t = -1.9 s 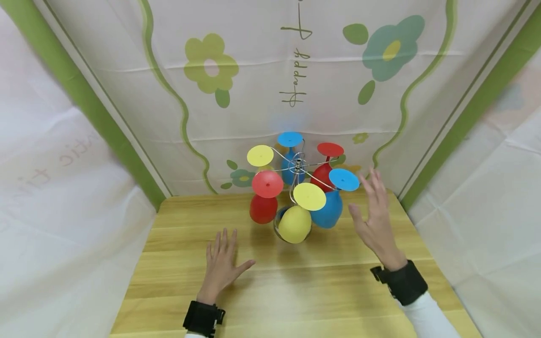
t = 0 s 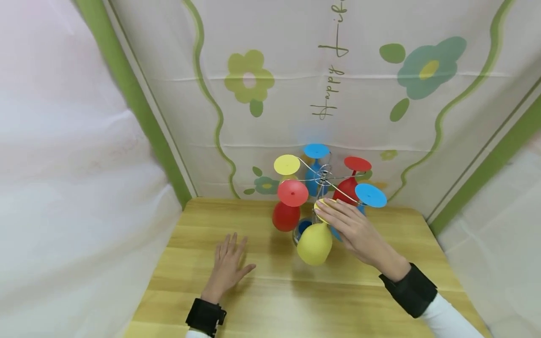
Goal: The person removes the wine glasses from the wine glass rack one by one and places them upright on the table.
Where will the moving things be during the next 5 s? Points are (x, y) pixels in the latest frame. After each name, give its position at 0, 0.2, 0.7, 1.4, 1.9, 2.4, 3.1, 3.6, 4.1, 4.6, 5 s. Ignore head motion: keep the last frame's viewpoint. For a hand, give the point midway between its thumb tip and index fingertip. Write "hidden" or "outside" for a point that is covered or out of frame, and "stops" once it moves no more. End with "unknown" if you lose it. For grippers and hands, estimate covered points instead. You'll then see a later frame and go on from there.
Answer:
yellow plastic wine glass: (317, 238) (318, 237) (316, 238) (313, 237) (319, 234) (329, 236) (333, 240) (331, 242) (321, 250) (314, 260) (295, 263)
right hand: (325, 220) (322, 222) (317, 221) (315, 209) (323, 204) (332, 204) (338, 218) (342, 225) (346, 227) (349, 242) (320, 262)

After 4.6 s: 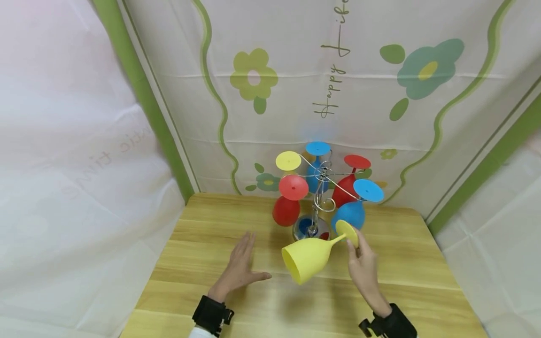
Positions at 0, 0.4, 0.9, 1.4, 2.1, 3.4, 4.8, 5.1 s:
yellow plastic wine glass: (313, 254) (294, 257) (285, 252) (269, 239) (229, 203) (231, 209) stops
left hand: (262, 257) (278, 259) (283, 250) (265, 238) (227, 201) (229, 208) stops
right hand: (347, 236) (319, 256) (302, 262) (300, 258) (314, 262) (412, 204) (364, 196) (363, 196)

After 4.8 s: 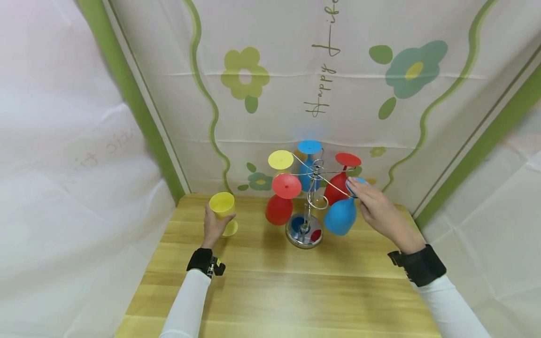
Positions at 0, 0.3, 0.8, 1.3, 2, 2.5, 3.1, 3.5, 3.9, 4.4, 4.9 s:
blue plastic wine glass: (342, 212) (344, 213) (345, 217) (342, 218) (344, 218) (340, 218) (340, 216) (344, 215) (351, 216) (360, 220) (362, 228)
right hand: (356, 194) (356, 194) (358, 195) (354, 196) (346, 191) (344, 188) (345, 184) (349, 183) (354, 184) (366, 190) (385, 198)

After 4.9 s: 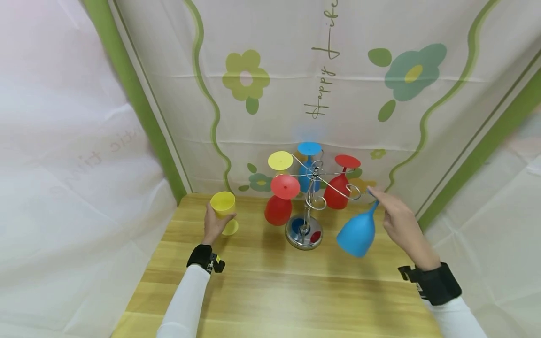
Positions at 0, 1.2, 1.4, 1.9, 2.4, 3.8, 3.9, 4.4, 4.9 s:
blue plastic wine glass: (360, 229) (322, 237) (315, 238) (301, 235) (285, 232) (201, 224) stops
left hand: (223, 208) (229, 196) (247, 205) (277, 226) (282, 226) (197, 220) (198, 222) stops
right hand: (382, 200) (355, 233) (347, 235) (328, 235) (309, 239) (336, 247) (337, 247) (375, 229) (386, 163)

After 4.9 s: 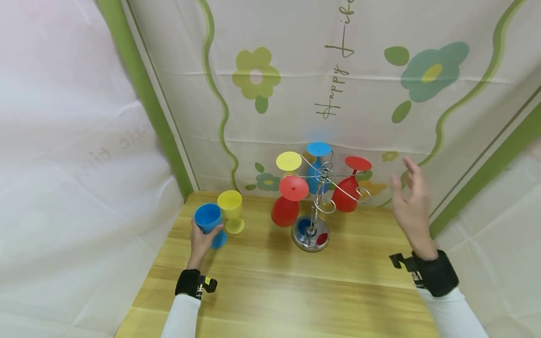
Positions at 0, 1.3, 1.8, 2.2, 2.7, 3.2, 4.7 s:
right hand: (400, 167) (288, 196) (285, 194) (287, 194) (289, 193) (286, 193) (279, 184)

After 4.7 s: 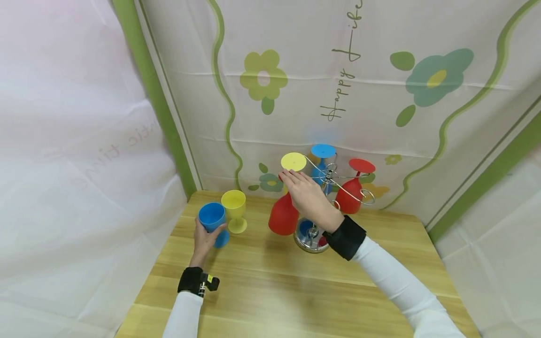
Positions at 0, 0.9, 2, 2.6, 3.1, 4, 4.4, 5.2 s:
red plastic wine glass: (285, 210) (297, 212) (295, 223) (287, 235) (285, 255) (298, 230) (287, 226) (273, 230)
left hand: (211, 220) (211, 219) (212, 220) (211, 220) (212, 219) (212, 212) (267, 220) (273, 226)
right hand: (284, 184) (296, 187) (295, 202) (287, 215) (303, 225) (310, 243) (292, 243) (287, 249)

